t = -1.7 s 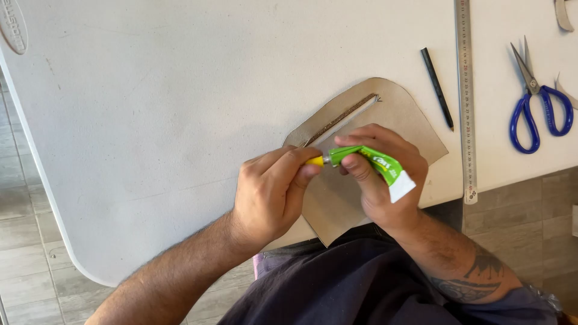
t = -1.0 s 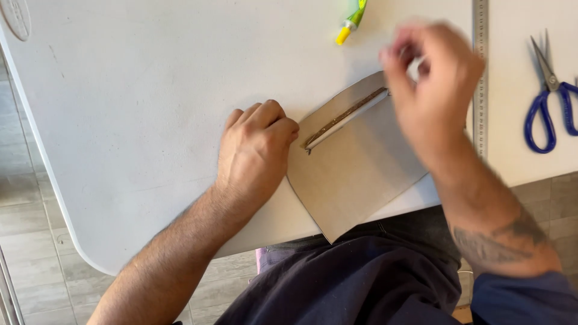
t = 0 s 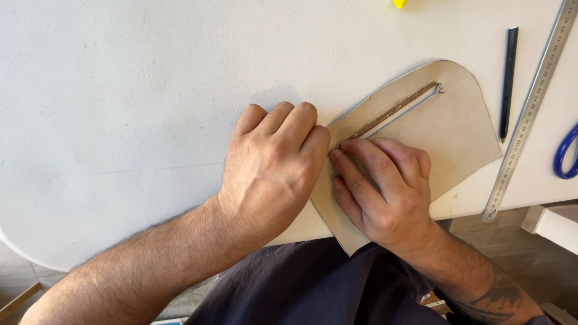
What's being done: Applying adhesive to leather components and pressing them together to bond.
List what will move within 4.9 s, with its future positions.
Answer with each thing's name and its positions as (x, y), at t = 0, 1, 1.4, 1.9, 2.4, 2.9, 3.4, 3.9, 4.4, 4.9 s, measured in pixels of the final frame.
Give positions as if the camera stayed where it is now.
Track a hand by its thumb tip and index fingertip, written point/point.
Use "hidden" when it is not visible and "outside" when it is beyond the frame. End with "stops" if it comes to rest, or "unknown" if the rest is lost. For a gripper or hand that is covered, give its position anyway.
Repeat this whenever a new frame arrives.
beige leather piece with slit: (411, 144) (415, 142) (416, 146) (421, 140) (399, 110) (408, 120) (411, 128) (409, 133) stops
left hand: (313, 137)/(308, 157) (310, 135)/(310, 158) (300, 135)/(308, 158) (297, 139)/(307, 161) (306, 122)/(305, 151) (317, 123)/(309, 151) (308, 137)/(309, 156) (299, 139)/(305, 157) (311, 141)/(309, 158) (305, 139)/(307, 159)
right hand: (335, 171)/(334, 152) (339, 176)/(336, 160) (372, 181)/(374, 177) (361, 191)/(364, 185) (353, 193)/(352, 177) (331, 185)/(339, 164) (348, 180)/(350, 170) (360, 192)/(364, 183) (334, 196)/(339, 170) (362, 199)/(362, 175)

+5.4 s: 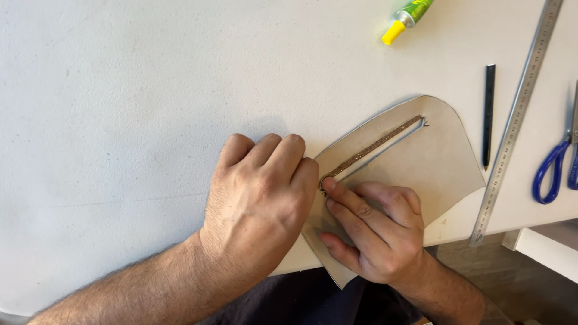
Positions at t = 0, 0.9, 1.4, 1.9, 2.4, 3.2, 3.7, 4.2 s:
beige leather piece with slit: (397, 176) (399, 174) (397, 173) (397, 171) (398, 173) (417, 177) (417, 175) (404, 172)
left hand: (293, 171)/(295, 192) (297, 166)/(301, 191) (296, 167)/(299, 191) (295, 163)/(299, 190) (297, 167)/(298, 191) (333, 155)/(344, 164) (314, 163)/(339, 151) (300, 163)/(328, 157)
right hand: (326, 236)/(332, 204) (337, 225)/(340, 205) (331, 222)/(335, 205) (334, 221)/(335, 200) (335, 220)/(333, 201) (415, 241)/(424, 238) (339, 197)/(337, 184) (329, 187)/(328, 180)

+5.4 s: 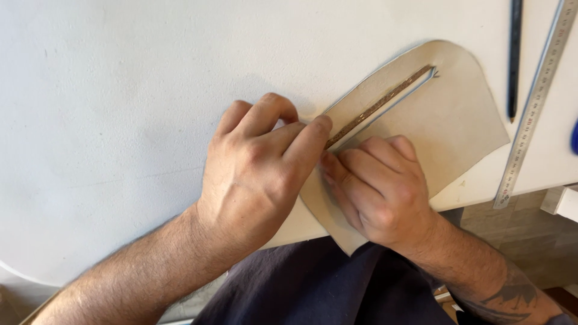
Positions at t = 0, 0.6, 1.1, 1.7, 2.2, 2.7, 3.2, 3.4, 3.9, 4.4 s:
beige leather piece with slit: (408, 134) (407, 140) (414, 138) (424, 136) (430, 132) (431, 140) (428, 142) (429, 143) (428, 138) (419, 140)
left hand: (291, 132)/(316, 131) (289, 134)/(316, 133) (326, 116)/(322, 109) (320, 164)/(311, 197) (316, 150)/(302, 187) (278, 161)/(299, 181) (299, 153)/(328, 159) (302, 150)/(328, 160) (320, 148)/(331, 145) (313, 148)/(328, 138)
right hand: (326, 167)/(327, 162) (403, 200)/(419, 208) (377, 234)/(381, 196) (351, 175)/(349, 171) (346, 161)/(345, 159) (346, 161)/(345, 158) (361, 178)/(359, 169) (359, 177)/(355, 169) (346, 185)/(344, 176) (344, 195)/(337, 173)

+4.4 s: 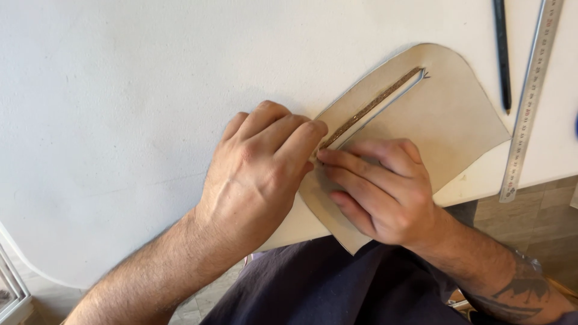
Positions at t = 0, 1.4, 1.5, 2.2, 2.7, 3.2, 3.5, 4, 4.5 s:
beige leather piece with slit: (402, 135) (404, 145) (400, 145) (392, 151) (360, 146) (277, 93) (284, 91) (281, 97) (277, 91)
left hand: (304, 148)/(316, 139) (284, 140)/(301, 147) (302, 141)/(303, 150) (296, 181)/(291, 206) (286, 172)/(283, 165) (301, 159)/(271, 171) (314, 152)/(265, 179) (318, 158)/(305, 162) (343, 190)/(350, 151)
right hand: (334, 192)/(329, 172) (331, 144)/(350, 147) (328, 144)/(348, 145) (463, 158)/(461, 167) outside unknown

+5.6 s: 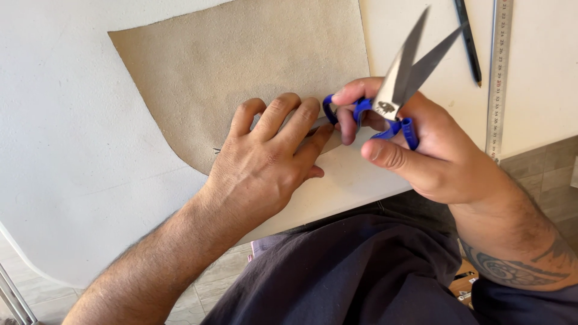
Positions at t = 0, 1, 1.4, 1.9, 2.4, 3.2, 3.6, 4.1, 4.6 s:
blue-handled scissors: (386, 110) (380, 107) (389, 101) (383, 106) (393, 110) (407, 88) (480, 93) (361, 130) (353, 157)
left hand: (318, 168)/(324, 125) (312, 170)/(321, 119) (312, 171)/(322, 122) (311, 170)/(323, 121) (317, 167)/(315, 125) (320, 157)/(313, 126) (316, 176)/(310, 130) (243, 117)/(249, 132) (260, 151)/(230, 138)
right hand: (365, 146)/(339, 101) (361, 108)/(346, 92) (358, 103)/(341, 86) (361, 107)/(345, 91) (369, 105)/(354, 85) (386, 89)/(373, 77) (454, 80)/(440, 61) (365, 114)/(354, 91) (353, 121)/(341, 98)

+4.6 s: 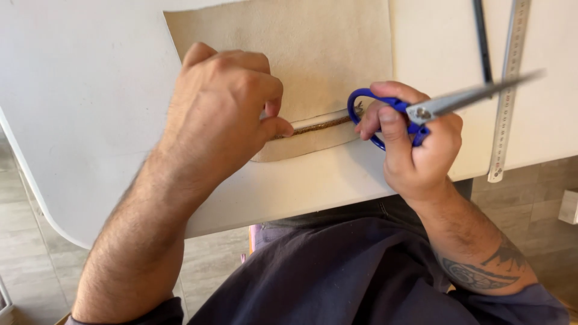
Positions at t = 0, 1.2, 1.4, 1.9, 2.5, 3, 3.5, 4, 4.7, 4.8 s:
beige leather piece with slit: (289, 70) (295, 78) (295, 77) (291, 75) (308, 85) (308, 87) (306, 91) stops
blue-handled scissors: (419, 114) (385, 96) (402, 86) (500, 71) (512, 97) (435, 97) (420, 115) (414, 137) (416, 133) (419, 139)
left hand: (289, 135)/(264, 118) (289, 139)/(267, 121) (288, 141)/(268, 121) (283, 140)/(261, 124) (327, 131)/(316, 134) (321, 165)/(349, 70) (333, 168)/(350, 49) (323, 154)/(359, 63) (324, 157)/(361, 71) (328, 163)/(361, 69)
right hand: (391, 107)/(379, 88) (345, 100)/(336, 85) (362, 92)/(351, 81) (452, 72)/(442, 60) (455, 103)/(442, 87) (394, 107)/(379, 91) (383, 113)/(370, 99) (379, 129)/(365, 114) (382, 131)/(367, 116) (384, 132)/(369, 116)

